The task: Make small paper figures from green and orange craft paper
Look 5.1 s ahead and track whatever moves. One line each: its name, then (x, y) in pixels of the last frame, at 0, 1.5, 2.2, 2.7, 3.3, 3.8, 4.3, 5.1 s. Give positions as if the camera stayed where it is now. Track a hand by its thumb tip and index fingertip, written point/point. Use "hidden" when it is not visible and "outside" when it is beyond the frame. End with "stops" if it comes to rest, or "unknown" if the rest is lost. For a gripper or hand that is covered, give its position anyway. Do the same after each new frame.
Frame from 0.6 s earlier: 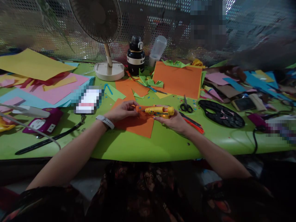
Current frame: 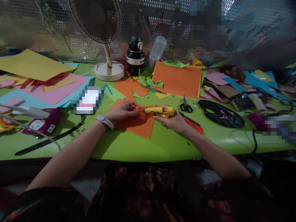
yellow hot glue gun: (161, 111) (218, 112) (217, 112) (217, 115) stops
tiny blue paper dot: hidden hidden hidden hidden hidden hidden (153, 92) (145, 102)
right hand: (155, 119)/(154, 107) (211, 115)/(225, 107) (209, 112)/(214, 103) (153, 99)/(152, 93) (148, 98)/(147, 96) (162, 88)/(154, 91) (157, 96)/(155, 93) (149, 105)/(146, 102)

